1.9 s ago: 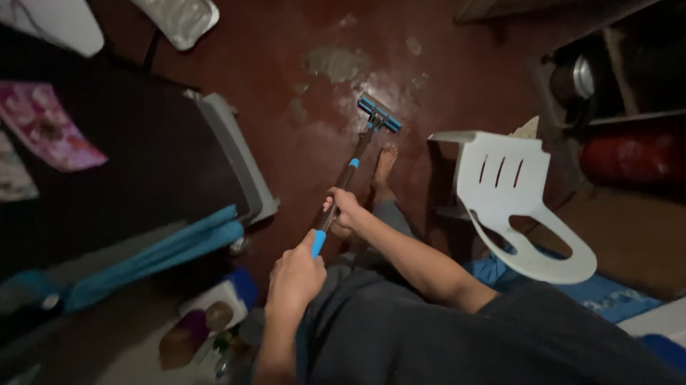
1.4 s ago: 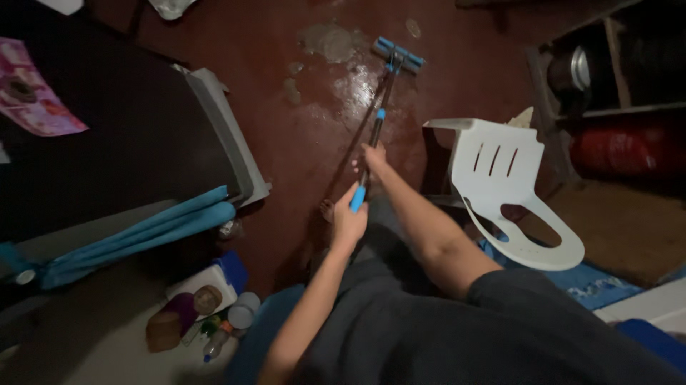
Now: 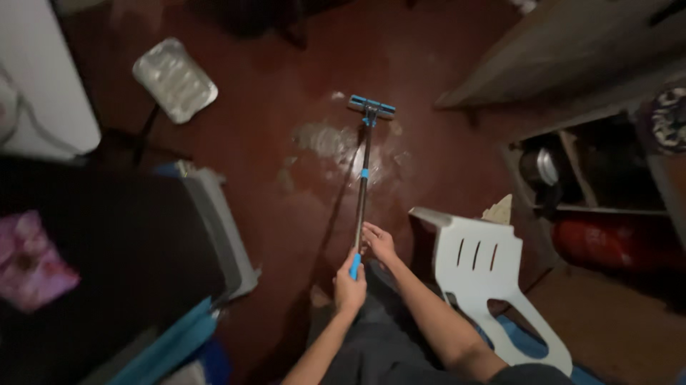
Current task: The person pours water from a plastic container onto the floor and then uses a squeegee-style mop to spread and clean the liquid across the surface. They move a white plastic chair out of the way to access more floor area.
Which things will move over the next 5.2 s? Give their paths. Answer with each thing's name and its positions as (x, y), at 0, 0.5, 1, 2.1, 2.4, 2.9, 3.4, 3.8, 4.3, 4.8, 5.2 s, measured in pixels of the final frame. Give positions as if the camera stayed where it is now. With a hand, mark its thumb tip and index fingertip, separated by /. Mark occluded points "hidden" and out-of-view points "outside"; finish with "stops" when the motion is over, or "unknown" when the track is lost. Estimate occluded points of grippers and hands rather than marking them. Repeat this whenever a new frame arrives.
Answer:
blue and black sponge mop: (364, 180) (410, 80) outside (390, 11) (397, 91) (386, 151) (357, 197) (413, 168) (478, 160) (398, 169) (326, 132)
left hand: (362, 265)/(354, 246) (431, 139)/(419, 131) (438, 26)/(422, 24) (386, 71)/(374, 61) (376, 156)/(368, 140) (338, 209)/(336, 189) (295, 242)/(300, 227) (352, 198)/(358, 183) (432, 194)/(435, 178) (343, 205)/(345, 209) (291, 190)/(291, 197)
right hand: (360, 224)/(359, 218) (436, 121)/(419, 125) (456, 54)/(438, 68) (432, 130)/(421, 131) (415, 178)/(404, 179) (363, 180)/(352, 186) (321, 211)/(317, 217) (365, 184)/(362, 187) (434, 177)/(432, 181) (354, 184)/(354, 191) (293, 165)/(294, 167)

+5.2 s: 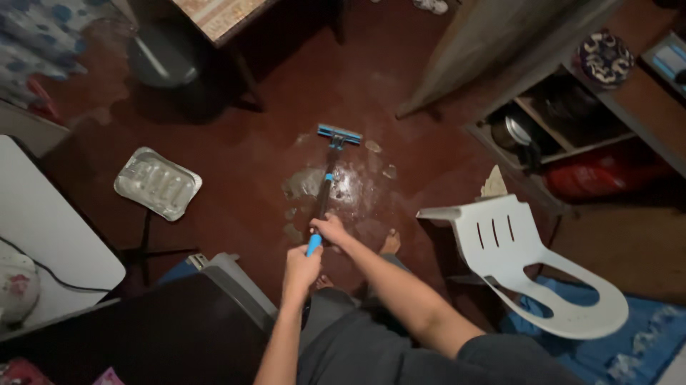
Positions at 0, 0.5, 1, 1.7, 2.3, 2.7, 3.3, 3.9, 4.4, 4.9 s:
blue and black sponge mop: (328, 181) (335, 98) (369, 28) outside outside (404, 12) (381, 57) (360, 104) (424, 57) (489, 15)
white paneled wooden door: (488, 53) (488, 53) (488, 53) (488, 53) outside (558, 28) (563, 89) stops
left hand: (321, 245)/(322, 251) (316, 149)/(321, 157) (367, 80)/(370, 87) outside (386, 32)/(386, 31) (389, 67)/(387, 65) (336, 98)/(343, 90) (319, 129)/(323, 129) (394, 100)/(392, 95) (463, 57)/(459, 54)
right hand: (308, 220)/(309, 222) (315, 142)/(315, 145) (368, 79)/(364, 79) (400, 21)/(398, 21) (462, 14)/(465, 26) (464, 50)/(479, 51) (362, 104)/(344, 115) (341, 133)/(332, 138) (400, 103)/(393, 106) (468, 72)/(458, 75)

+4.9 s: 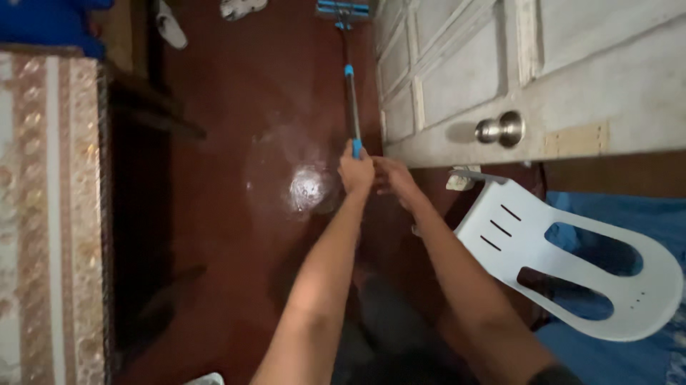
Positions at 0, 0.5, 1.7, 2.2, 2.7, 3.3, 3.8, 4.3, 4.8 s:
blue and black sponge mop: (348, 75) (354, 76) (285, 366) (292, 309) (281, 166) (281, 38) (291, 133) (283, 260) (262, 355)
left hand: (362, 150)/(351, 139) (363, 150)/(350, 141) outside outside (296, 255)/(285, 239) (287, 124)/(276, 112) (300, 225)/(287, 212) (290, 355)/(279, 341) outside
right hand: (380, 161)/(369, 161) (389, 195)/(379, 191) outside (294, 325)/(304, 324) (280, 200)/(286, 203) (321, 131)/(319, 133) (308, 197)/(305, 198) (278, 309)/(290, 313) outside

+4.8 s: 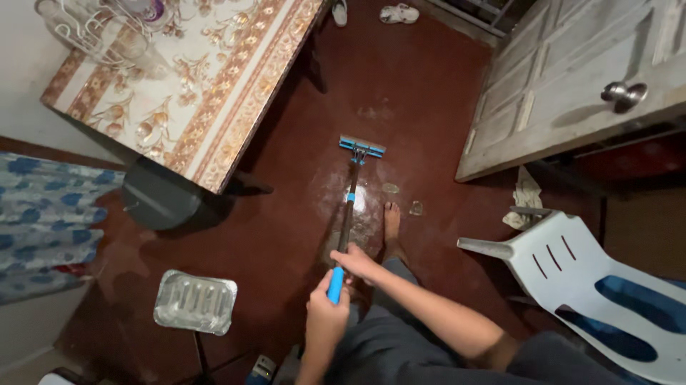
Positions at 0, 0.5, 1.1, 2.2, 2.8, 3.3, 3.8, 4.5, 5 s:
blue and black sponge mop: (350, 203) (377, 114) (417, 9) (363, 135) (343, 206) (364, 145) (363, 47) (347, 41) (362, 148)
left hand: (345, 286)/(334, 269) (373, 167)/(366, 156) (408, 59)/(401, 57) (342, 206)/(343, 217) (345, 281)/(350, 290) (386, 209)/(391, 216) (381, 97)/(390, 103) (358, 93)/(354, 93) (379, 219)/(367, 204)
right hand: (333, 253)/(341, 258) (366, 157)/(362, 165) (418, 71)/(407, 74) (376, 175)/(370, 176) (329, 234)/(334, 241) (369, 181)/(371, 186) (377, 81)/(370, 92) (401, 111)/(394, 119) (356, 193)/(359, 203)

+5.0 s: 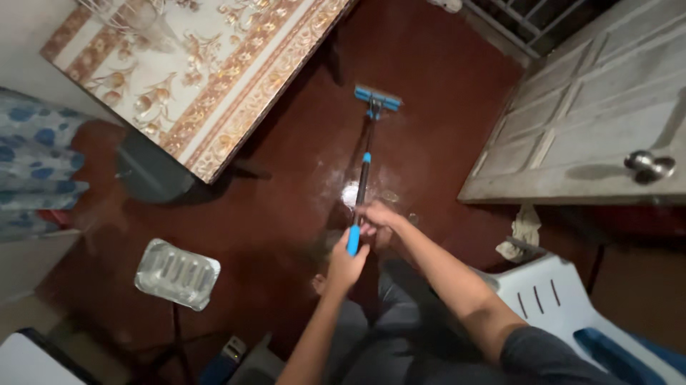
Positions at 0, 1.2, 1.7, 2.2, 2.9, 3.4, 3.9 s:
blue and black sponge mop: (366, 163) outside (399, 73) (373, 213) (329, 210) (303, 124) (323, 153)
left hand: (368, 243)/(359, 224) (400, 47)/(397, 44) (392, 148)/(382, 132) (370, 294)/(374, 304) (351, 286)/(343, 277) (306, 183)/(296, 177) (340, 219)/(346, 227)
right hand: (352, 205)/(353, 214) (428, 91)/(422, 90) (425, 168)/(418, 170) (374, 251)/(368, 277) (332, 247)/(337, 248) (336, 182)/(329, 182) (354, 199)/(347, 200)

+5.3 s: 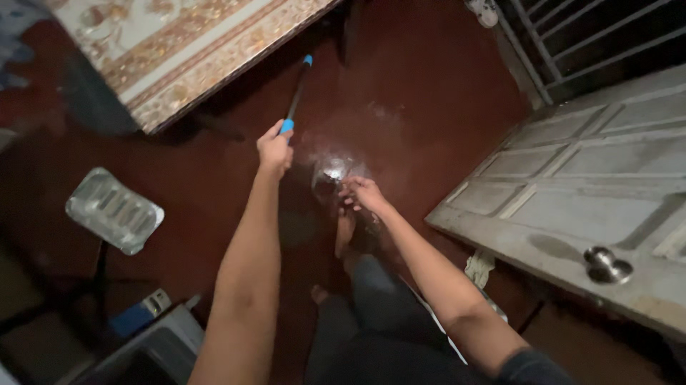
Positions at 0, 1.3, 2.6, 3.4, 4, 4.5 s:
blue and black sponge mop: (305, 67) (343, 243) (409, 109) (391, 130) (309, 254) (215, 306)
left hand: (289, 132)/(283, 121) (369, 328)/(372, 317) (447, 190)/(430, 182) (405, 205)/(390, 188) (304, 341)/(305, 332) outside/(254, 376)
right hand: (349, 183)/(342, 182) (349, 261)/(347, 273) (411, 144)/(412, 161) (382, 164)/(384, 184) (295, 288)/(298, 301) (250, 337)/(260, 339)

